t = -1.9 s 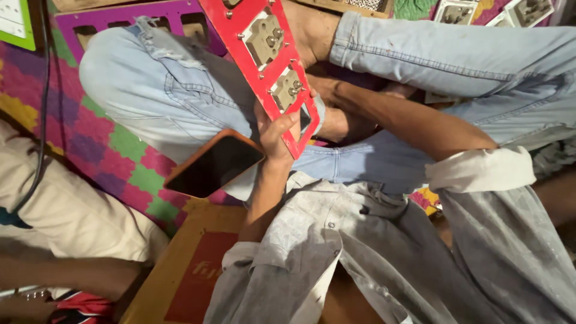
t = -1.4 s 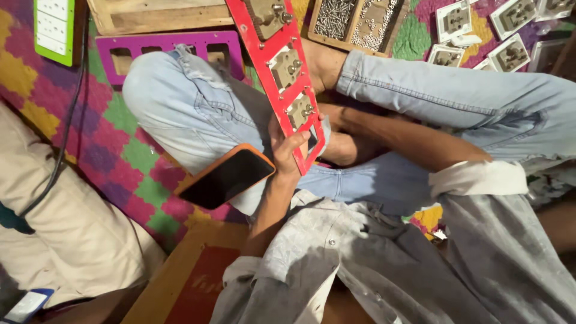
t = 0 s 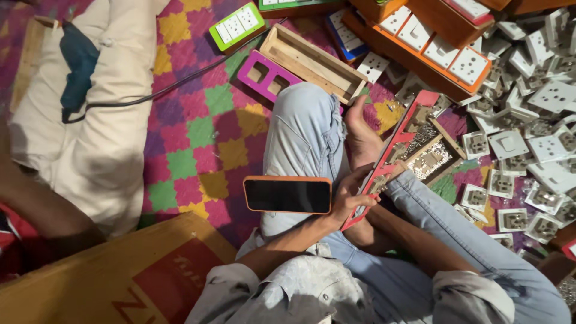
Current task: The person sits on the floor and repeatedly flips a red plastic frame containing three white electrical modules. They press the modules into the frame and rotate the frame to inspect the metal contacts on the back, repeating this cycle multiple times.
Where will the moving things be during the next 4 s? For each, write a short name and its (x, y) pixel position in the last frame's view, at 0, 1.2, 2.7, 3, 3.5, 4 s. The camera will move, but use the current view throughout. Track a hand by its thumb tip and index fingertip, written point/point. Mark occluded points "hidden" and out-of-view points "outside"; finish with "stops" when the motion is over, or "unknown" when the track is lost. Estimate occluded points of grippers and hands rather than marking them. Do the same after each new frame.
red plastic switch frame with three white modules: (392, 155) (393, 158) (381, 196) (381, 191) (374, 184) (370, 184)
left hand: (371, 200)/(377, 167) (373, 199)/(385, 171) (352, 231)/(375, 215) (354, 227)/(376, 212) (347, 217)/(375, 212) (344, 216)/(372, 208)
right hand: (374, 193)/(380, 178) (374, 203)/(370, 196) (387, 217)/(390, 213) (387, 214)/(390, 210) (381, 221)/(396, 212) (374, 215)/(380, 208)

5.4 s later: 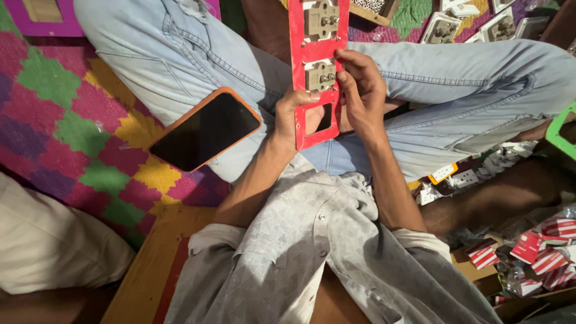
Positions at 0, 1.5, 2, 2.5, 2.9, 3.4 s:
red plastic switch frame with three white modules: (320, 38) (291, 47) (294, 46) (297, 40) (305, 45) (311, 51)
left hand: (311, 95)/(331, 64) (325, 88)/(319, 70) (328, 88)/(320, 68) (332, 81)/(326, 66) (338, 84)/(333, 69) (342, 90)/(337, 78)

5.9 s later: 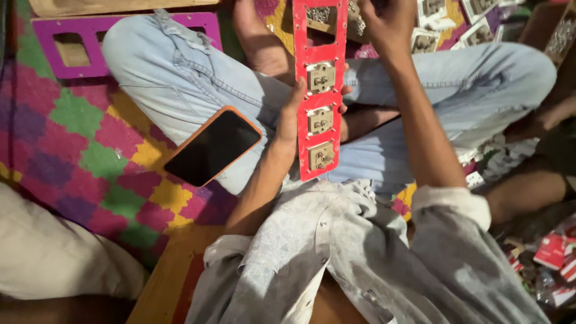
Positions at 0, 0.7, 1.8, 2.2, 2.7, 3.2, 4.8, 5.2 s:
red plastic switch frame with three white modules: (320, 88) (319, 87) (318, 88) (319, 90) (318, 89) (317, 91) (387, 87) (368, 118)
left hand: (298, 78)/(336, 66) (297, 75)/(332, 74) (294, 76)/(330, 73) (294, 78)/(332, 79) (293, 78)/(330, 76) (291, 77)/(330, 77) (386, 138)/(367, 71) (381, 133)/(395, 89)
right hand: outside (339, 63)/(339, 55) (341, 65)/(342, 53) (340, 65)/(340, 60) (337, 73)/(341, 66) (338, 73)/(340, 69) (392, 87)/(353, 65) (395, 92)/(368, 79)

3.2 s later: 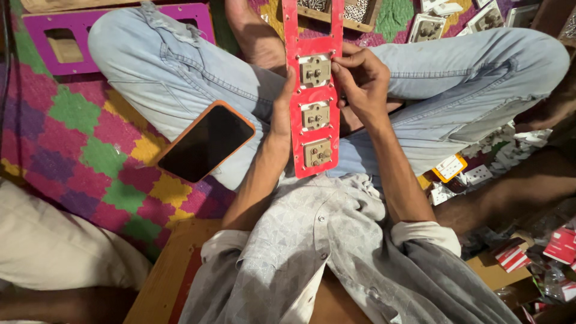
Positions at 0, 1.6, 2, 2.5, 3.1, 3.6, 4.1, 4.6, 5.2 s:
red plastic switch frame with three white modules: (315, 83) (386, 77) (367, 110) (322, 69) (309, 69) (318, 69) (319, 70) (320, 70) (314, 69)
left hand: (286, 69)/(328, 68) (384, 132)/(364, 61) (381, 126)/(394, 80) (298, 56)/(330, 55) (274, 63)/(332, 63) (293, 58)/(332, 60) (296, 58)/(329, 56) (296, 59)/(330, 58) (287, 57)/(325, 55)
right hand: (336, 64)/(338, 59) (393, 77)/(352, 54) (396, 82)/(368, 69) (355, 13)/outside (337, 10)/(343, 5) (361, 10)/(367, 8) (340, 40)/(341, 32) (338, 40)/(343, 37) (340, 47)/(344, 28)

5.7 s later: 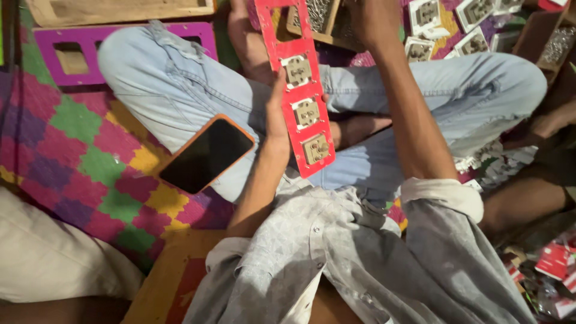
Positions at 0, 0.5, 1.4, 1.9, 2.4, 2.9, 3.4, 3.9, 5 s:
red plastic switch frame with three white modules: (299, 79) (301, 78) (307, 80) (310, 84) (308, 82) (307, 84) (309, 83) (308, 84) (343, 71)
left hand: (279, 70)/(310, 69) (281, 69)/(312, 68) (284, 69)/(317, 69) (288, 70)/(321, 71) (284, 70)/(320, 70) (280, 70)/(318, 70) (281, 71)/(319, 69) (281, 73)/(319, 72) (314, 80)/(331, 66)

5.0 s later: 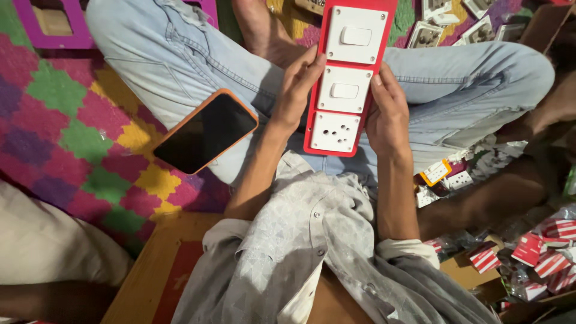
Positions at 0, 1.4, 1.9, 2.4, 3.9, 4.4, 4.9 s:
red plastic switch frame with three white modules: (352, 52) (367, 92) (369, 88) (369, 88) (368, 91) stops
left hand: (321, 60)/(338, 46) (348, 122)/(375, 57) (348, 111)/(376, 55) (358, 118)/(375, 55) (357, 127)/(372, 69) (362, 126)/(373, 60) (352, 123)/(379, 50)

